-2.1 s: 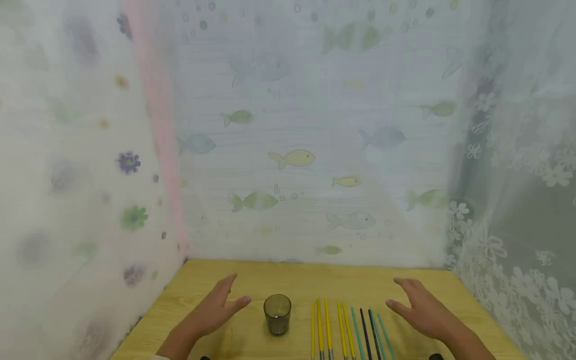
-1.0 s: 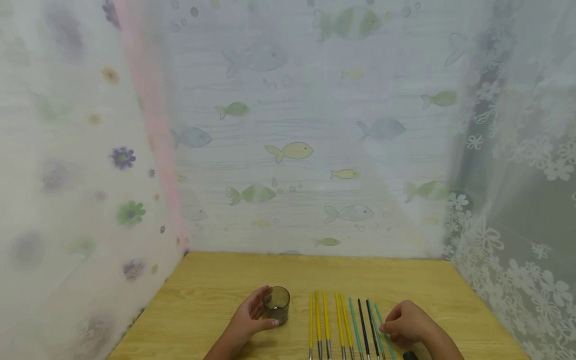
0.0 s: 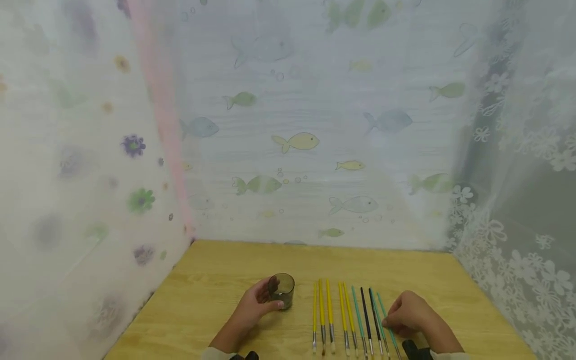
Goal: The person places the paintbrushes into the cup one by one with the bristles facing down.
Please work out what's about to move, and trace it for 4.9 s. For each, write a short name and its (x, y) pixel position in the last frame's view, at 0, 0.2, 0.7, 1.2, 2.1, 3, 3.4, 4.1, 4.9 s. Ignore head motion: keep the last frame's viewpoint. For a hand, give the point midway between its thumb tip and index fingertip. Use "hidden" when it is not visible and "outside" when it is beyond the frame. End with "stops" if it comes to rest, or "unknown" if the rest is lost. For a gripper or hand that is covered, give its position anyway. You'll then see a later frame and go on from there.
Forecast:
teal paintbrush: (389, 324) (389, 324) (390, 325) (393, 324) (383, 292) (356, 265) (345, 259) (318, 253) (301, 271)
right hand: (383, 323) (384, 323) (386, 322) (390, 320) (378, 289) (353, 261) (342, 257) (315, 253) (298, 268)

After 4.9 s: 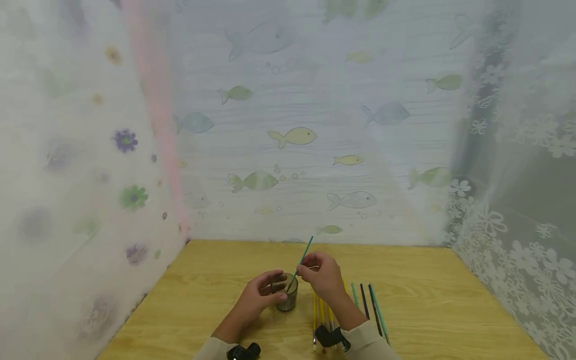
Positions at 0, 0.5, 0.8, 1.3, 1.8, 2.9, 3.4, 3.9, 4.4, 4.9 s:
teal paintbrush: (299, 268) (297, 272) (296, 273) (293, 273) (288, 273) stops
right hand: (296, 265) (295, 270) (295, 271) (293, 271) (294, 269) (314, 271) (332, 271) (355, 270) (369, 274) (379, 288)

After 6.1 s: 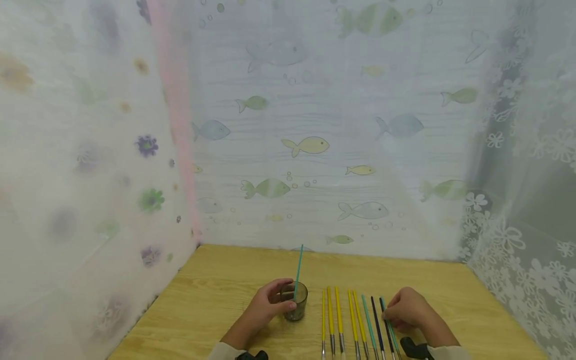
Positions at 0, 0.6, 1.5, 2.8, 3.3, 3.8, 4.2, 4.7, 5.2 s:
teal paintbrush: (392, 330) (390, 330) (389, 329) (365, 284) (351, 268) (339, 260) (331, 263) (319, 274) (313, 282)
right hand: (382, 316) (381, 316) (381, 316) (361, 268) (351, 255) (343, 252) (335, 256) (322, 264) (314, 270)

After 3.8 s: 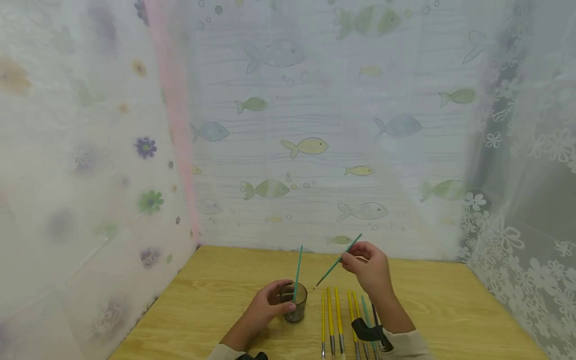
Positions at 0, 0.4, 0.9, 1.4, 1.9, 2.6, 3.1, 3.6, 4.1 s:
teal paintbrush: (337, 261) (330, 264) (318, 275) (312, 283) (305, 284) (297, 282) stops
right hand: (342, 253) (334, 256) (321, 265) (314, 271) (310, 273) (312, 272) (324, 276) (350, 283) (365, 293)

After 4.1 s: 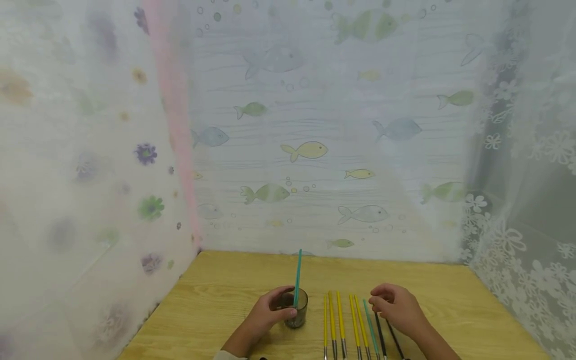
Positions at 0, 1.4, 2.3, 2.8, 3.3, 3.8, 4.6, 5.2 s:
black paintbrush: (393, 335) (392, 335) (385, 318) (373, 301) (362, 288) (346, 273) (324, 271) (315, 283)
right hand: (367, 297) (387, 330) (378, 304) (369, 291) (358, 279) (347, 264) (324, 268) (315, 276)

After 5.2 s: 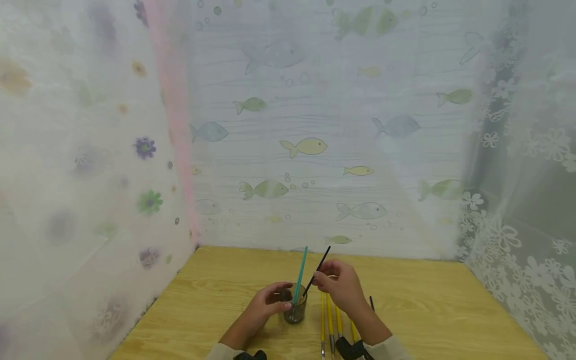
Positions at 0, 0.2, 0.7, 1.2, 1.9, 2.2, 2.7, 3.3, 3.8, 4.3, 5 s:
black paintbrush: (313, 277) (311, 281) (309, 286) (309, 286) (306, 284) (300, 282) stops
right hand: (313, 272) (311, 275) (309, 280) (307, 283) (306, 284) (309, 281) (316, 278) (339, 282) (362, 282) (375, 290) (372, 307)

